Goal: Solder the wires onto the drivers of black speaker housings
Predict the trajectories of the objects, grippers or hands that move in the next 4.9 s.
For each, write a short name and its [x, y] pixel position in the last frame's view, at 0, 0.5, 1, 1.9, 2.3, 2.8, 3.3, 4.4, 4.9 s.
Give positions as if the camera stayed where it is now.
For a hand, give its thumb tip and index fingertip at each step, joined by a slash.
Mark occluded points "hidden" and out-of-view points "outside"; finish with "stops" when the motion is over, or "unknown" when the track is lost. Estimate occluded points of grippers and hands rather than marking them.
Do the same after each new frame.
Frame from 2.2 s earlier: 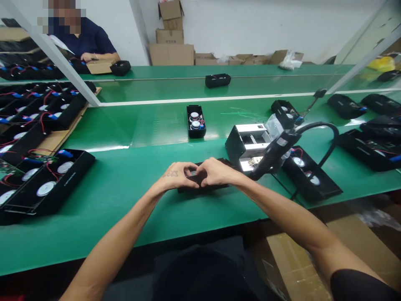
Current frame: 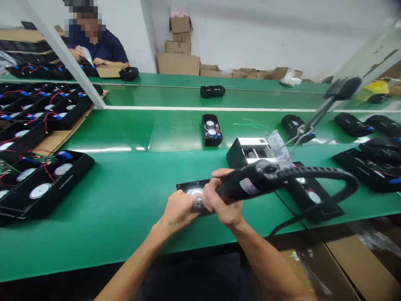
black corded electric screwdriver: [244, 183] [221, 188] [248, 189] [283, 185] [269, 187] [268, 190] [276, 189] [273, 191] [278, 185]
left hand: [200, 208]/[199, 204] [201, 207]/[196, 208] [197, 207]/[196, 204] [208, 208]/[203, 209] stops
right hand: [206, 191]/[214, 176] [193, 194]/[200, 186] [229, 184]/[236, 170] [245, 185]/[253, 175] [235, 187]/[242, 179] stops

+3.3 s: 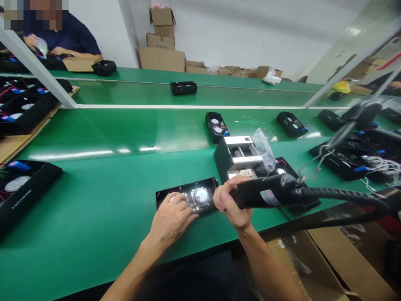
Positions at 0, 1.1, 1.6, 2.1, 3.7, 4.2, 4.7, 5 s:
black corded electric screwdriver: [260, 192] [257, 193] [261, 186] [265, 180] hidden [265, 170] stops
black speaker housing with two drivers: [189, 199] [189, 200] [189, 199] [188, 201] [162, 124] stops
black speaker housing with two drivers: [23, 191] [23, 191] [23, 191] [23, 191] [23, 191] [47, 223] [184, 214] [184, 216]
left hand: [196, 213]/[190, 214] [197, 212]/[191, 214] [197, 212]/[190, 215] [194, 215]/[193, 211] [129, 163]/[120, 149] [147, 206]/[148, 186] [146, 216]/[155, 211] [153, 213]/[159, 207]

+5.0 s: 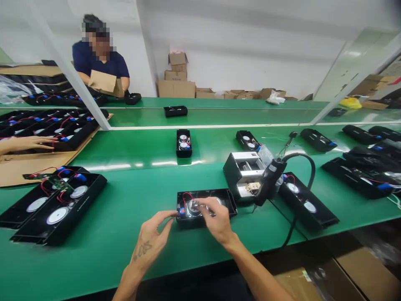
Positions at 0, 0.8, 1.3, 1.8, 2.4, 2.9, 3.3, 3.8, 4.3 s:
black corded electric screwdriver: [269, 181] [269, 181] [269, 181] [269, 181] [269, 181] [269, 181] [269, 181] [287, 187] [290, 174]
black speaker housing with two drivers: [206, 207] [206, 208] [206, 204] [203, 197] [206, 198] [206, 198] [208, 208] [204, 209] [208, 209]
left hand: [172, 218]/[176, 213] [189, 223]/[202, 207] [197, 218]/[201, 199] [197, 205]/[199, 190] [196, 207]/[198, 195] [196, 209]/[197, 197] [195, 225]/[197, 218] [192, 223]/[200, 222] [199, 224]/[204, 218]
right hand: [200, 207]/[197, 202] [206, 221]/[200, 222] [206, 215]/[198, 212] [201, 204]/[197, 198] [200, 208]/[195, 198] [200, 209]/[197, 201] [259, 187]/[280, 177] [269, 186]/[272, 182] [260, 178]/[270, 168]

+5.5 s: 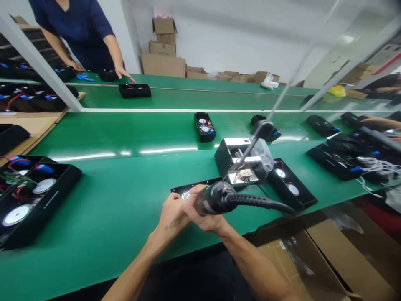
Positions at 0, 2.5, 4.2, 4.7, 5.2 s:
black corded electric screwdriver: [213, 199] [241, 198] hidden hidden [262, 169]
black speaker housing with two drivers: [195, 195] [191, 201] [175, 131] stops
black speaker housing with two drivers: [33, 201] [33, 201] [33, 201] [49, 209] [192, 201]
left hand: [191, 210]/[188, 216] [204, 212]/[200, 212] unknown
right hand: [181, 209]/[187, 194] [210, 200]/[216, 192] unknown

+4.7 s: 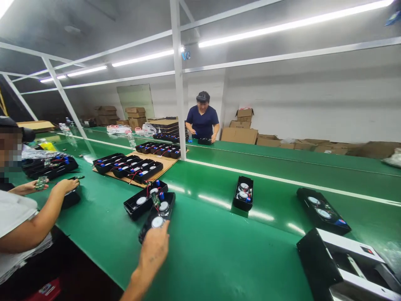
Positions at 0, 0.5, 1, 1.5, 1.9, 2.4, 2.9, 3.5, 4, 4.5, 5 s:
black speaker housing with two drivers: [159, 217] [265, 294] [271, 298] outside outside [263, 277] [263, 278] [266, 281] [269, 299] [264, 300] [268, 296]
left hand: [164, 232]/[169, 222] outside [228, 275]/[234, 268] outside/[266, 291] outside [255, 286]/[257, 262] [255, 288]/[257, 266] [255, 292]/[255, 269] outside outside outside

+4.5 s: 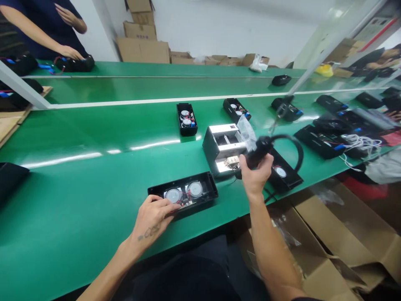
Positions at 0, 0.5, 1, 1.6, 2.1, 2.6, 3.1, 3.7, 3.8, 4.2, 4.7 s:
black corded electric screwdriver: [256, 156] [295, 147] [262, 167] [203, 175] [194, 194] [289, 144] [278, 169] [245, 173] [245, 173] [245, 174] hidden
left hand: [173, 210]/[181, 207] [176, 206]/[181, 200] [178, 207]/[182, 195] [181, 205]/[180, 202] [177, 199]/[175, 207] [181, 207]/[179, 194] [196, 201]/[193, 200] [196, 201]/[193, 201] [196, 201]/[193, 201] [196, 201]/[193, 201] [196, 201]/[191, 204]
right hand: [241, 155]/[254, 153] [263, 139]/[272, 140] [216, 174]/[224, 163] [168, 187]/[176, 178] [158, 206]/[163, 203] [257, 139]/[268, 137] [240, 168]/[248, 160] [211, 176]/[217, 169] stops

